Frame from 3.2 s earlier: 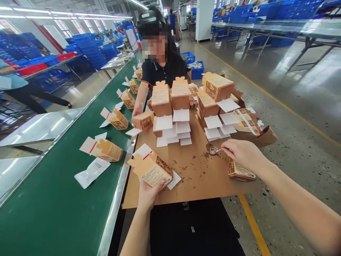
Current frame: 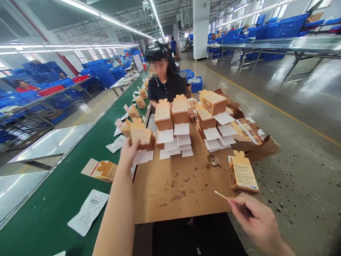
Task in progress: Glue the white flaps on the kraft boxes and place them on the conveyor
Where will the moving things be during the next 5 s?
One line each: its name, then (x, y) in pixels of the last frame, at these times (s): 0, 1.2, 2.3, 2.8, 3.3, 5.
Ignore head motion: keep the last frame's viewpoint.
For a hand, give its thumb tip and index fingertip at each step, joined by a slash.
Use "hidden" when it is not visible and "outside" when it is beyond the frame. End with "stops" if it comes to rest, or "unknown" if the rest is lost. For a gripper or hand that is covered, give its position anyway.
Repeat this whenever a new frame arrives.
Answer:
glue swab: (222, 196) (184, 203) (204, 204) (213, 204) (212, 207) (202, 207)
kraft box with white flaps: hidden (168, 177) (98, 197) (119, 146) stops
kraft box with white flaps: hidden (149, 138) (149, 138) (149, 138) (149, 147) hidden
right hand: (230, 198)/(229, 208) (188, 201)/(188, 213) (209, 206)/(214, 220) (220, 209)/(222, 221) (221, 212)/(222, 224) (208, 209)/(213, 223)

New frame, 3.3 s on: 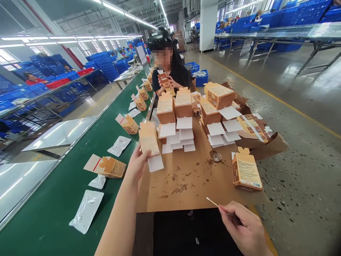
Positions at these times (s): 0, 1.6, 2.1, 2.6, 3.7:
glue swab: (213, 202) (202, 200) (204, 196) (211, 196) (202, 200)
kraft box with white flaps: (150, 140) hidden (140, 110) stops
kraft box with white flaps: hidden (149, 135) (149, 135) (140, 163) (172, 185)
right hand: (221, 207)/(222, 218) (208, 203)/(212, 216) (209, 199)/(211, 211) (218, 200)/(220, 212) (209, 204)/(210, 220)

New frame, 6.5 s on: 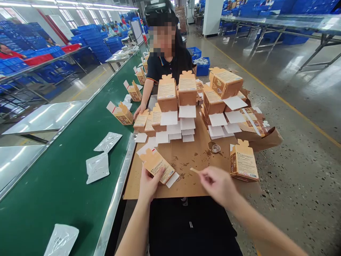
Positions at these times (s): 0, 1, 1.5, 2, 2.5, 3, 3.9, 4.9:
glue swab: (196, 171) (195, 190) (191, 193) (206, 188) (224, 183) (218, 147) (183, 181) (195, 189)
kraft box with white flaps: (157, 166) (135, 172) (85, 174) (117, 108) stops
kraft box with white flaps: (141, 122) (141, 122) (141, 122) (141, 122) (133, 124) (154, 162) (161, 165) (85, 185)
left hand: (164, 166)/(155, 162) (149, 174)/(131, 171) (111, 169)/(87, 174) (103, 164)/(72, 167) (135, 129)/(133, 132) (160, 171)/(155, 165) (169, 175)/(158, 165) (107, 186)/(86, 186)
right hand: (202, 171)/(200, 178) (202, 194)/(201, 205) (196, 199)/(199, 207) unknown

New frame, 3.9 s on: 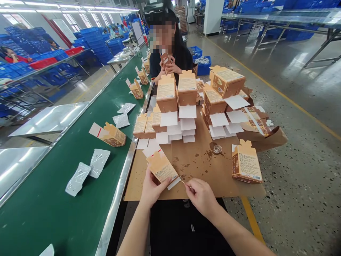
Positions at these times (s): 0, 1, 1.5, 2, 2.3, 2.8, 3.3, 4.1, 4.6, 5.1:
glue swab: (184, 183) (197, 191) (213, 182) (224, 153) (218, 149) (181, 190) (194, 189) (194, 192) (197, 186) (225, 154)
kraft box with white flaps: (161, 167) (86, 187) (124, 100) stops
kraft box with white flaps: (141, 126) (141, 126) (140, 125) (116, 160) (148, 172) (158, 167) (165, 178) (135, 153) (101, 127) (101, 127)
kraft box with white flaps: (150, 127) (150, 127) (150, 127) (150, 127) (150, 127) (150, 127) (150, 127) (150, 127) (150, 127) (123, 134)
left hand: (170, 177)/(159, 166) (108, 187)/(88, 187) (138, 124)/(134, 127) (123, 165)/(122, 161) (154, 181)/(151, 173) (166, 175)/(159, 168) (174, 188)/(160, 176) unknown
right hand: (188, 184)/(188, 195) (203, 194)/(206, 205) (220, 185)/(220, 194) (229, 154)/(232, 164) (222, 148)/(225, 154) (188, 190)/(189, 202) (201, 191)/(202, 203) (201, 193)/(204, 205) (202, 191)/(204, 199) (231, 156)/(234, 166)

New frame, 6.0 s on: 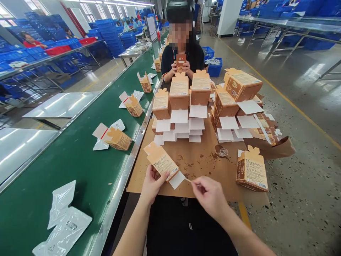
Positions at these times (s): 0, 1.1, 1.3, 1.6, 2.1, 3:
glue swab: (189, 181) (199, 189) (196, 188) (208, 186) (229, 172) (212, 163)
kraft box with white flaps: (162, 161) (108, 165) (97, 163) (131, 101) stops
kraft box with white flaps: hidden (153, 116) (153, 116) (153, 116) (153, 116) (159, 163)
left hand: (168, 170)/(161, 164) (125, 170)/(102, 173) (117, 166)/(95, 167) (112, 159)/(89, 157) unknown
right hand: (195, 183)/(193, 191) (205, 191)/(207, 204) (202, 190)/(205, 202) (212, 189)/(215, 199) (236, 177)/(233, 183) (216, 167)/(212, 171)

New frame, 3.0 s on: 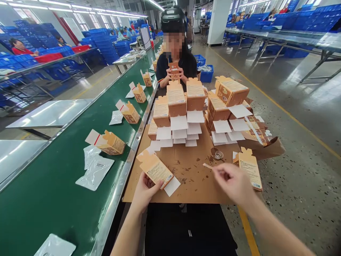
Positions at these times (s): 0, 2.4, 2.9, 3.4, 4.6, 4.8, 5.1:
glue swab: (208, 166) (230, 163) (219, 154) (178, 190) (196, 188) (198, 188) (216, 191)
kraft box with white flaps: (156, 169) (109, 135) stops
kraft box with white flaps: hidden hidden (152, 172) (158, 169) (88, 182) (92, 172) (105, 152)
right hand: (212, 170)/(209, 174) (236, 169)/(237, 178) (225, 156)/(226, 163) (181, 189)/(181, 198) unknown

